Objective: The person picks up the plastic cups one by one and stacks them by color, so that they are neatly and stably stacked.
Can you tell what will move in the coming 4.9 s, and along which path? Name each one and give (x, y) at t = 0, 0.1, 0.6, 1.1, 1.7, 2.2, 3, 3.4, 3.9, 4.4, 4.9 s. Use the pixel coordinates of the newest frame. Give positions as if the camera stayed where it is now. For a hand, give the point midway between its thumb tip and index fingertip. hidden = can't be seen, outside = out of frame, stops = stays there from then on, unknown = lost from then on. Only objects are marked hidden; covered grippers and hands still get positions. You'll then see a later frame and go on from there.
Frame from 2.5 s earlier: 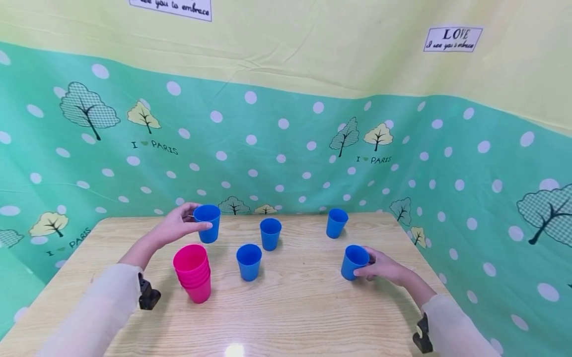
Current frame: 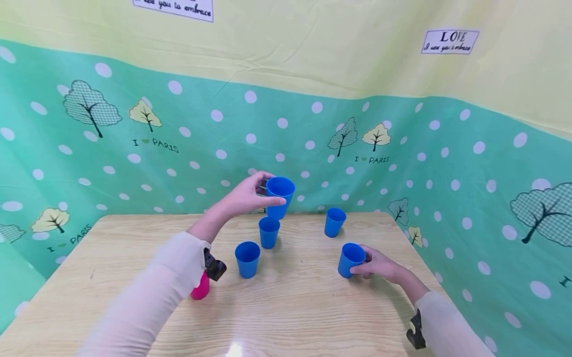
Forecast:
blue plastic cup: (280, 196) (282, 198) (300, 205) (323, 214) (352, 228) (357, 243) (354, 254) stops
left hand: (276, 190) (278, 192) (298, 198) (322, 208) (351, 225) (356, 239) (353, 252) (348, 252) (335, 250) (320, 246) (295, 242)

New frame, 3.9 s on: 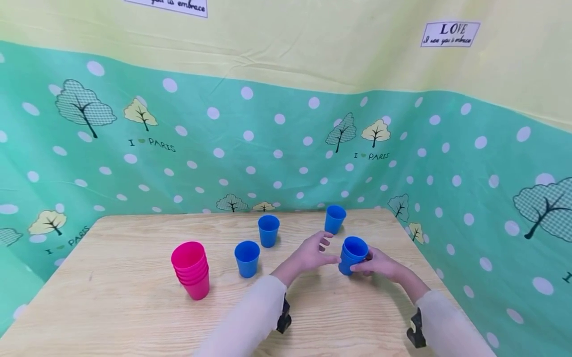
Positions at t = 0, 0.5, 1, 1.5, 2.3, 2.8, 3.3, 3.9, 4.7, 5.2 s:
blue plastic cup: (247, 258) (247, 258) (247, 258) (247, 258) (247, 258) (249, 257) (247, 255) (256, 249) (288, 233) (305, 232)
left hand: (334, 248) (320, 245) (295, 241) (272, 236) (258, 240) (254, 247) (247, 253) (259, 245) (292, 232) (309, 230)

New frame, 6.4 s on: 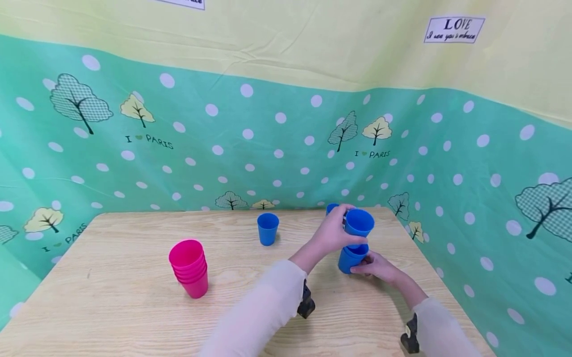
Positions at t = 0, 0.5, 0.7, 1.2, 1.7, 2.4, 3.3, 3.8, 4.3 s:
blue plastic cup: (357, 226) (362, 232) (362, 235) (358, 243) (356, 246) stops
left hand: (359, 224) (363, 230) (364, 232) (358, 240) (354, 244) (353, 244) (329, 230) (299, 221) (274, 218)
right hand: (350, 262) (350, 259) (350, 258) (349, 260) (349, 261) (354, 253) stops

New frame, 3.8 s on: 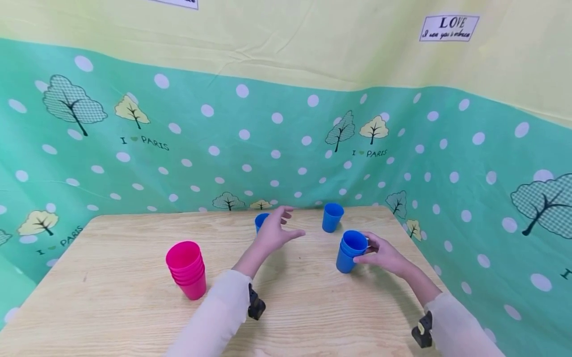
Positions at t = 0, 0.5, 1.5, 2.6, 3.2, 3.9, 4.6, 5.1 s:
blue plastic cup: (260, 222) (260, 222) (265, 228) (293, 210) (328, 209) (357, 222) (363, 230) (357, 236)
left hand: (296, 221) (271, 218) (261, 225) (291, 206) (327, 206) (357, 219) (363, 227) (358, 234)

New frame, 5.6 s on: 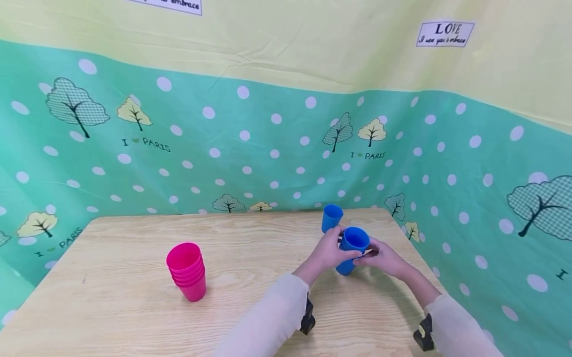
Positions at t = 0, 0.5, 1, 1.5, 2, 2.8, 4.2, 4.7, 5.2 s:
blue plastic cup: (332, 217) (332, 217) (332, 217) (332, 217) (332, 217) (332, 217) (344, 212) stops
left hand: (353, 241) (353, 242) (352, 242) (352, 241) (347, 238) (326, 216) stops

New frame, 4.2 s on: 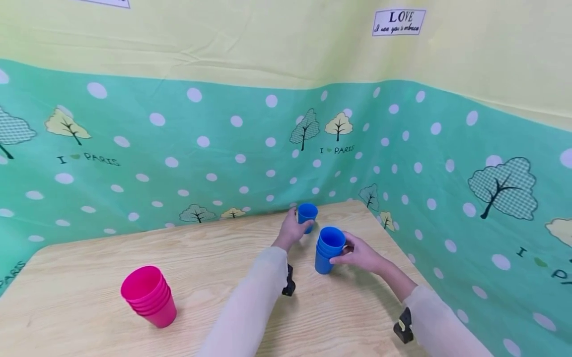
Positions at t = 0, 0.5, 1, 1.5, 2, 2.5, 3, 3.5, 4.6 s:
blue plastic cup: (307, 217) (307, 218) (307, 217) (305, 219) (296, 220) (288, 215) (280, 214) (286, 212) (334, 218)
left hand: (299, 214) (300, 214) (301, 212) (298, 212) (292, 214) (282, 209) (274, 207) (280, 204) (332, 211)

